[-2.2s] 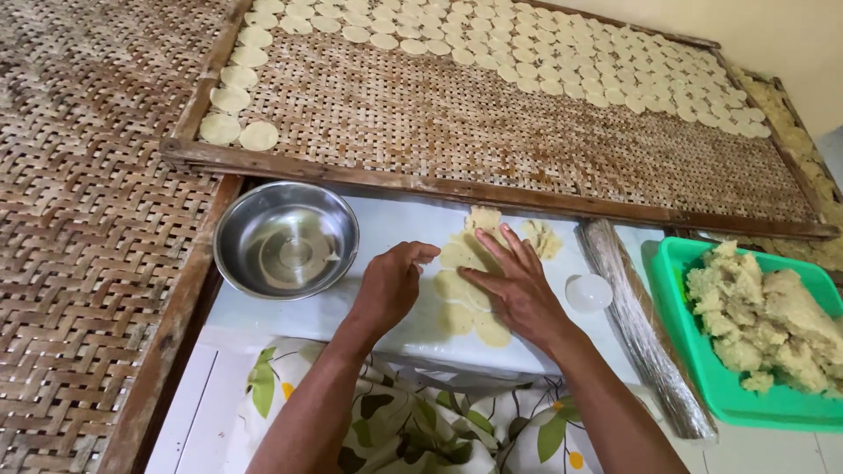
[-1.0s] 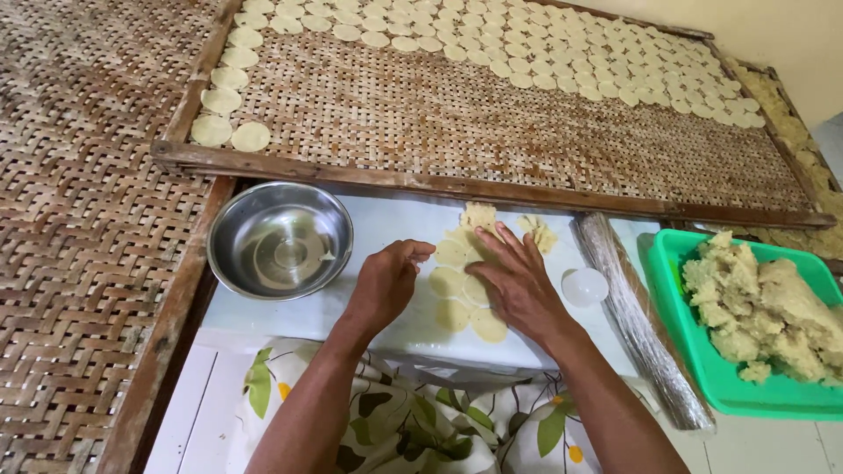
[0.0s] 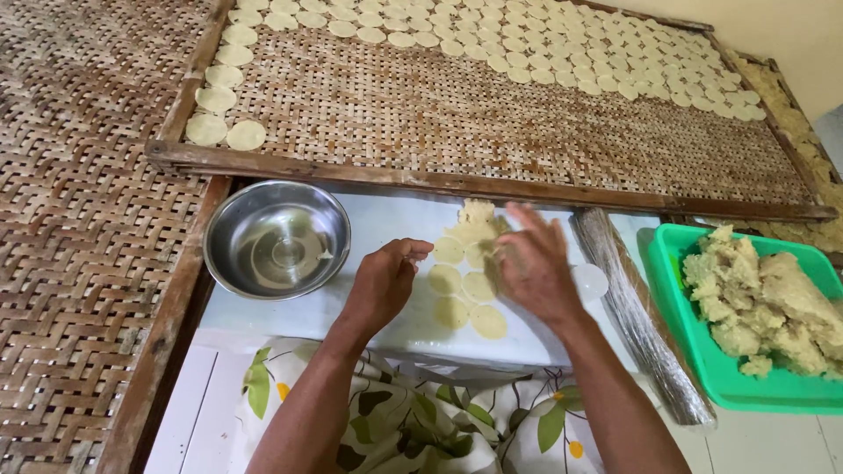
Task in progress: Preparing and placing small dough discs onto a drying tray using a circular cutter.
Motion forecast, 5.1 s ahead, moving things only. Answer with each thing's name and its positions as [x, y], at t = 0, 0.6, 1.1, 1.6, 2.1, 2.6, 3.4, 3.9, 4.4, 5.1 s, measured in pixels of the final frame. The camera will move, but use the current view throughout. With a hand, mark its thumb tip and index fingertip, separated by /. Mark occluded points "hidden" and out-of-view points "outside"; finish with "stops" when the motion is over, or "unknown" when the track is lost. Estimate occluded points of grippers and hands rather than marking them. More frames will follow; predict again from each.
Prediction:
right hand: [505, 254]/[500, 248] [557, 241]/[547, 226] [572, 246]/[551, 210] [523, 281]/[493, 247] [524, 280]/[494, 247] [528, 279]/[500, 238] [505, 261]/[502, 228] [569, 234]/[561, 203] [569, 247]/[548, 211] [574, 244]/[559, 196]

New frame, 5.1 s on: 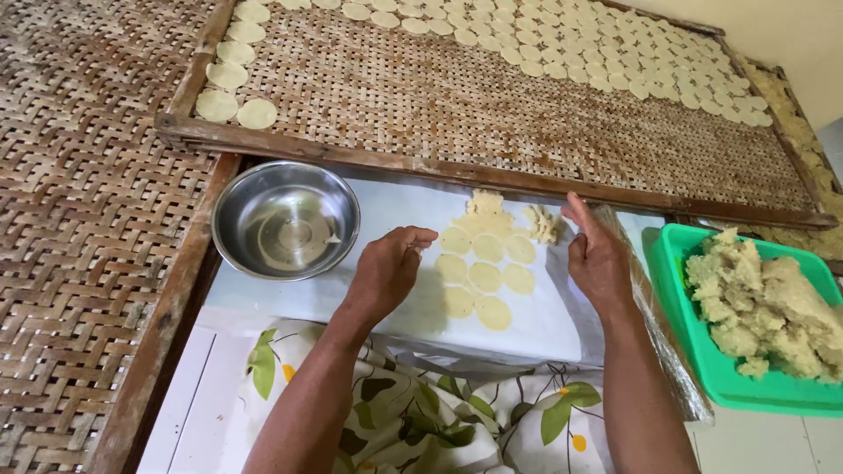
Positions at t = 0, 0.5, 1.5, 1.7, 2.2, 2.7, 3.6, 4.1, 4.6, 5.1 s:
small dough scrap: hidden hidden hidden hidden hidden hidden hidden [482, 296] [529, 283] [546, 230]
right hand: [581, 242]/[569, 192] [582, 252]/[567, 202] [564, 236]/[563, 216] [577, 236]/[562, 216] [590, 239]/[577, 196] [515, 298]/[490, 250] [503, 301]/[466, 263] [492, 305]/[480, 269] [556, 280]/[552, 254] [558, 231]/[552, 195]

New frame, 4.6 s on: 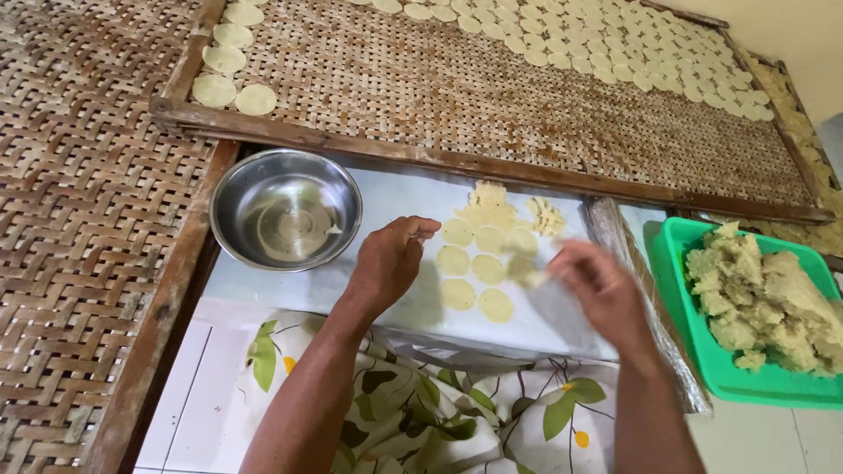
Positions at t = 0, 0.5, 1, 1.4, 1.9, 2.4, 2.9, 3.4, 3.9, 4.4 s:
round dough disc: [495, 305] [495, 305] [495, 305] [495, 305] [490, 305] [492, 301] [503, 303] [509, 196] [307, 95] [274, 77]
small dough scrap: [533, 278] [551, 224] hidden hidden hidden hidden hidden hidden hidden hidden
left hand: [415, 243]/[436, 230] [417, 244]/[438, 230] [416, 243]/[437, 229] [413, 243]/[436, 231] [411, 243]/[433, 232] [414, 245]/[432, 233] [412, 248]/[433, 237] [434, 263]/[455, 251] [456, 270]/[472, 254] [468, 276]/[473, 261]
right hand: [561, 276]/[557, 249] [562, 225]/[557, 189] [584, 227]/[573, 196] [533, 278]/[524, 244] [494, 328]/[486, 290] [504, 313]/[491, 266] [516, 303]/[508, 254] [519, 196]/[518, 148] [317, 81]/[308, 47] [293, 74]/[288, 48]

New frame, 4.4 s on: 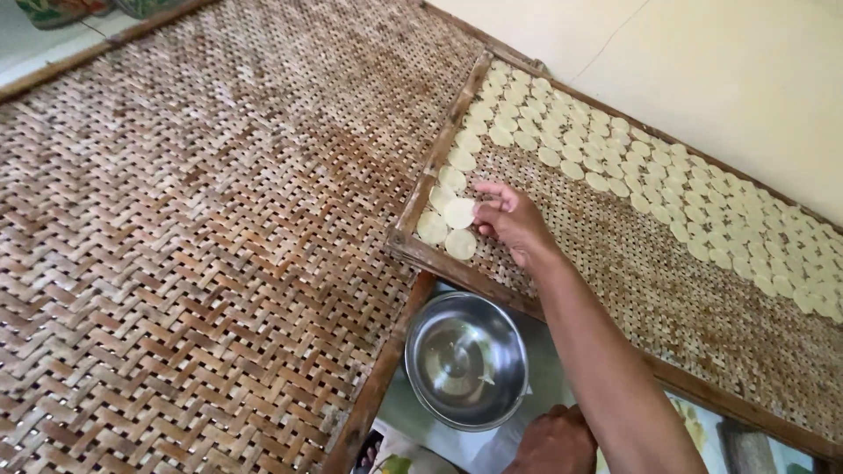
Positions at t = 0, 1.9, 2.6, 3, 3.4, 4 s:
right hand: [476, 213]/[476, 189] [486, 215]/[491, 195] [496, 220]/[485, 197] [493, 219]/[479, 197] [486, 231]/[460, 230] [472, 232]/[472, 230]

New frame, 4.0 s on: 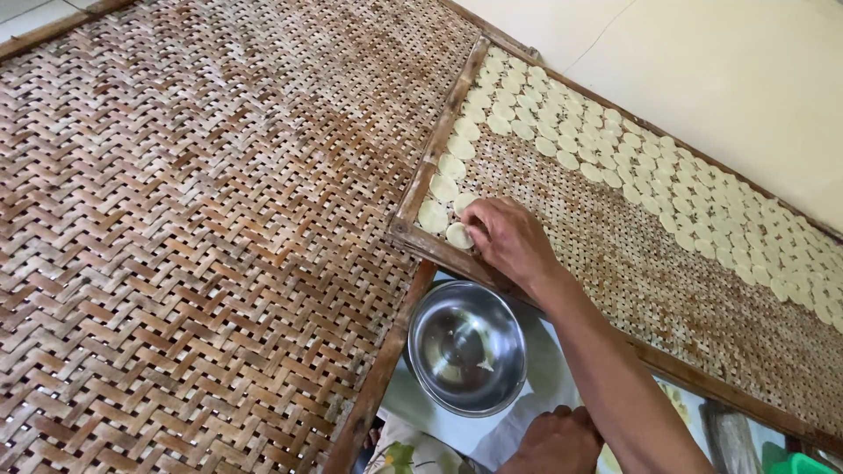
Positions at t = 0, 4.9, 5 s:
left hand: [582, 452]/[594, 431] [564, 432]/[576, 412] [564, 430]/[577, 416]
right hand: [470, 225]/[471, 223] [501, 214]/[468, 185] [509, 212]/[478, 185]

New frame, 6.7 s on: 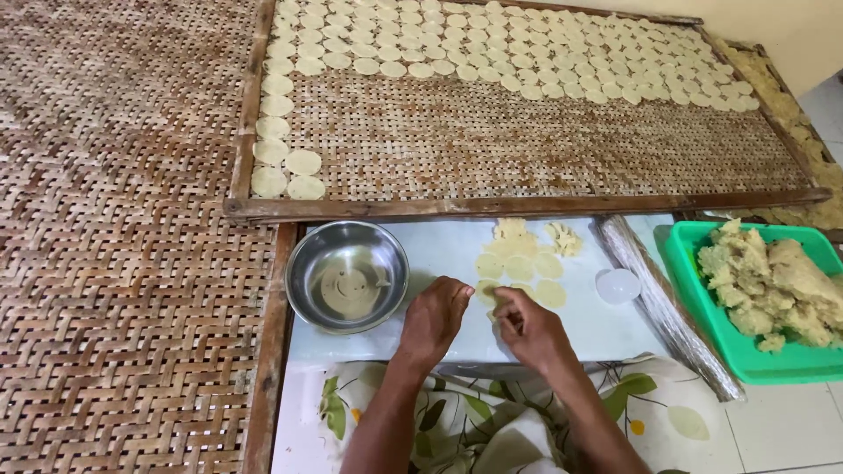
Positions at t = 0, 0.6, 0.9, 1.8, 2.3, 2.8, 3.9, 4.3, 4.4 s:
round dough disc: [498, 320] [499, 321] [510, 300] [275, 118] [284, 129] [273, 121] [283, 128] [285, 130] [291, 130]
left hand: [470, 288]/[465, 303] [471, 293]/[468, 305] [472, 296]/[470, 297] [492, 297]/[491, 287] [495, 294]/[492, 284] [494, 296]/[490, 288] [495, 299]/[493, 287] [495, 302]/[493, 291] [496, 305]/[494, 294]
right hand: [501, 327]/[496, 293] [505, 324]/[498, 291] [526, 289]/[521, 261] [294, 106]/[294, 91] [311, 126]/[308, 109] [300, 109]/[290, 94] [325, 128]/[312, 104] [328, 130]/[312, 115] [342, 129]/[314, 112]

